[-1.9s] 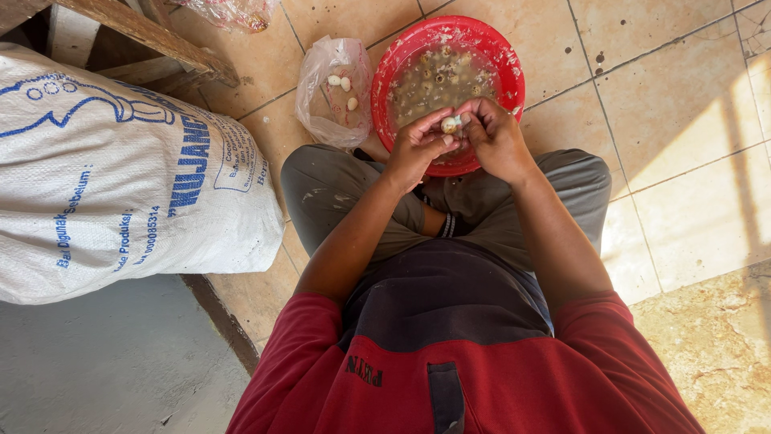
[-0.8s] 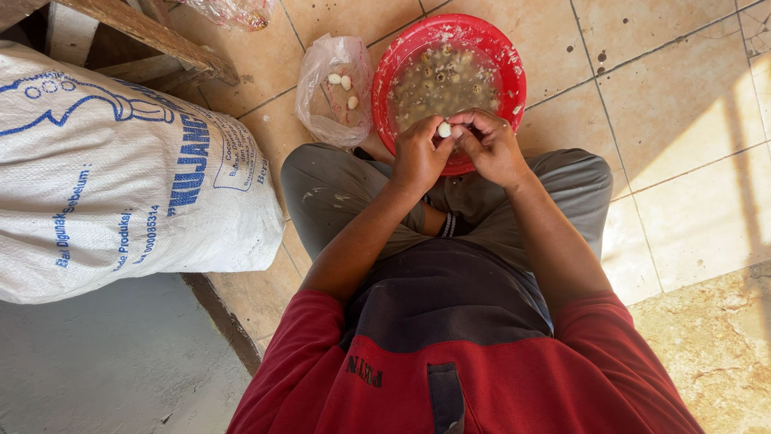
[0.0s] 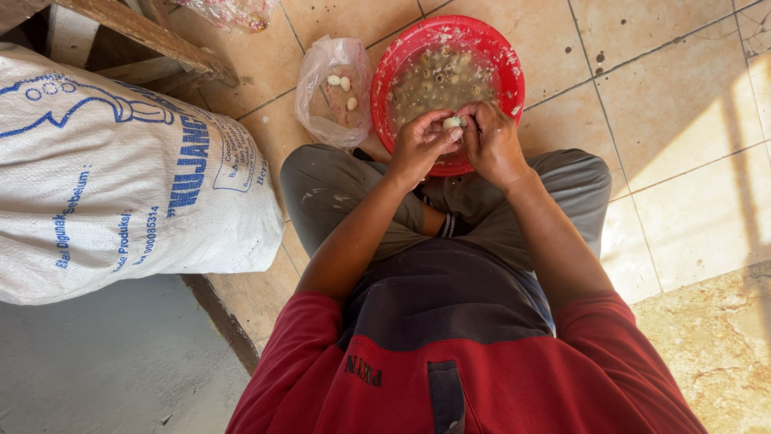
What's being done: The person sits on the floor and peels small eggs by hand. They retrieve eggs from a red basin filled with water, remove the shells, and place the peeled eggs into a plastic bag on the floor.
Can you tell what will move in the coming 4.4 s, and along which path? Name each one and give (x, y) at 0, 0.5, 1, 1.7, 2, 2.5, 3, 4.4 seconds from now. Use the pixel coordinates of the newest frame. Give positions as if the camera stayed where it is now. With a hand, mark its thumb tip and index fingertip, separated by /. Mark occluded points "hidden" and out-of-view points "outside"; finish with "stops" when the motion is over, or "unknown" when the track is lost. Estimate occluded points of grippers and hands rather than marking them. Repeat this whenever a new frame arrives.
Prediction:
small quail egg: (452, 123) (444, 119) (449, 130) (450, 128) (446, 124) (432, 117) (446, 121) hidden
left hand: (456, 131)/(456, 113) (437, 120)/(440, 112) (443, 125)/(444, 122) (446, 123)/(445, 122) (439, 125)/(446, 112) (433, 124)/(439, 97) (447, 128)/(457, 109) (370, 95)/(363, 76)
right hand: (465, 118)/(464, 113) (459, 130)/(458, 116) (458, 123)/(454, 120) (459, 120)/(457, 119) (465, 114)/(462, 115) (450, 130)/(451, 115) (450, 135)/(460, 128) (464, 106)/(465, 81)

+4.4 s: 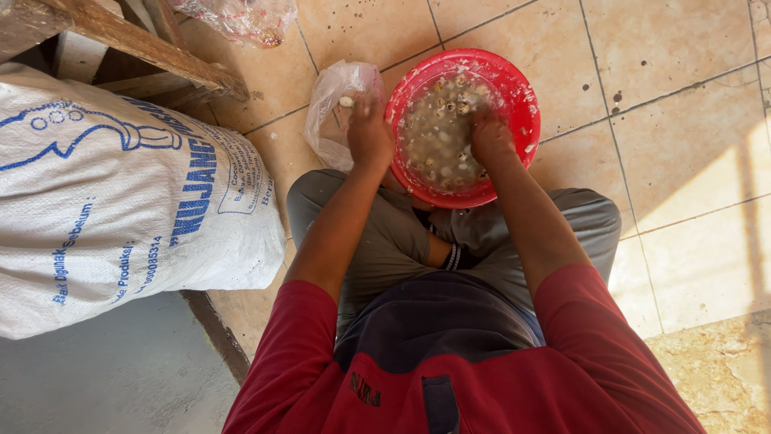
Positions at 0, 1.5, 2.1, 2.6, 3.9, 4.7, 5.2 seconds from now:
left hand: (382, 122)/(377, 104) (443, 167)/(445, 153) (434, 165)/(437, 153) (442, 158)/(444, 145) (438, 150)/(442, 144) (432, 152)/(434, 144) (449, 158)/(453, 143)
right hand: (475, 136)/(476, 111) (434, 193)/(440, 178) (428, 198)/(431, 184) (425, 194)/(428, 180) (427, 197)/(430, 180) (422, 199)/(420, 181) (461, 165)/(460, 153)

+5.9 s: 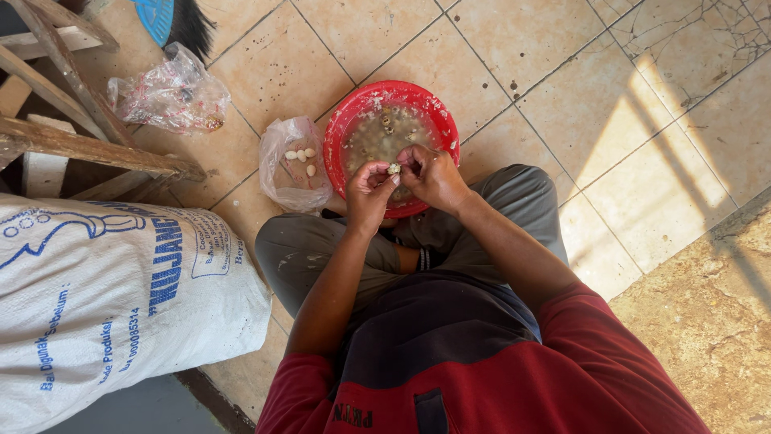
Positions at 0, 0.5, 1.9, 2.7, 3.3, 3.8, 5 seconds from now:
left hand: (398, 176)/(391, 165) (390, 173)/(393, 157) (389, 174)/(395, 164) (383, 168)/(385, 162) (389, 175)/(386, 169) (382, 172)/(392, 162) (389, 169)/(386, 165)

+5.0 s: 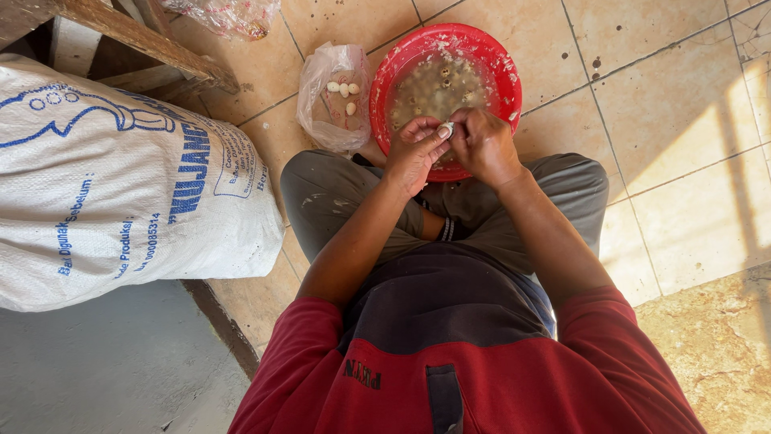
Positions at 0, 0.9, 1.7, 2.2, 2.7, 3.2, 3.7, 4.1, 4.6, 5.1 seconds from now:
right hand: (456, 127)/(460, 120) (449, 130)/(450, 124) (463, 126)/(461, 116) (462, 120)/(458, 115) (450, 139)/(446, 129) (451, 133)/(451, 127) (452, 139)/(449, 129) (457, 138)/(456, 129) (468, 121)/(466, 113) (460, 119)/(462, 116)

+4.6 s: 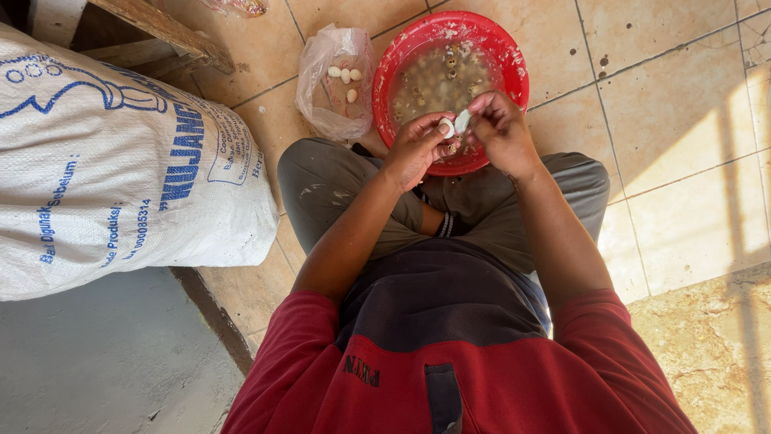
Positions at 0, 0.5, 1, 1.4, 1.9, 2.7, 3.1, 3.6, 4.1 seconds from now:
small quail egg: (446, 127) (435, 113) (377, 100) (335, 91) stops
left hand: (445, 127)/(457, 116) (433, 113)/(440, 103) (356, 77)/(349, 62) (419, 96)/(416, 83) (420, 127)/(419, 120) (417, 135)/(418, 126) (409, 130)/(409, 117) (453, 130)/(453, 112) (453, 134)/(453, 118)
right hand: (473, 114)/(472, 106) (465, 111)/(467, 108) (451, 112)/(448, 97) (447, 129)/(452, 108) (420, 168)/(425, 158) (423, 157)/(424, 140) (420, 167)/(416, 157) (464, 126)/(462, 124) (464, 130)/(471, 123)

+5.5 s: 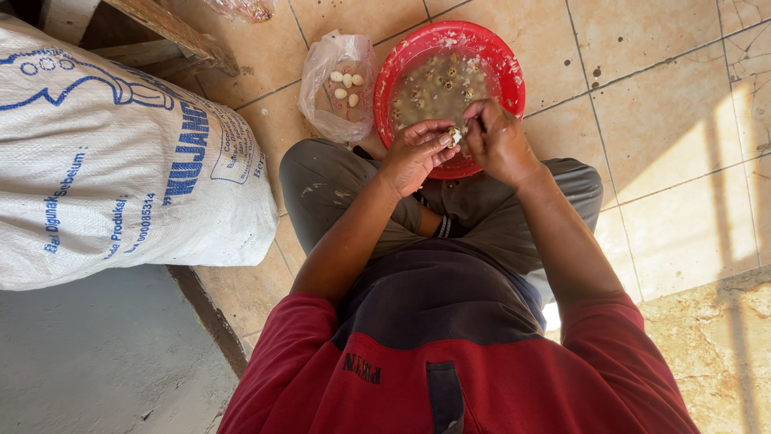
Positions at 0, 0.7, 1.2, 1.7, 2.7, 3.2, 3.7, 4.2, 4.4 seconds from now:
left hand: (444, 138)/(452, 125) (450, 140)/(449, 125) (444, 140)/(452, 122) (451, 142)/(449, 127) (431, 125)/(438, 119) (441, 132)/(440, 122) (448, 137)/(446, 125) (439, 130)/(449, 120) (441, 131)/(446, 125)
right hand: (471, 119)/(472, 112) (460, 131)/(459, 123) (478, 112)/(474, 107) (459, 132)/(458, 123) (477, 110)/(478, 109) (460, 126)/(458, 122) (461, 124)/(465, 118) (469, 128)/(470, 124) (476, 120)/(475, 115)

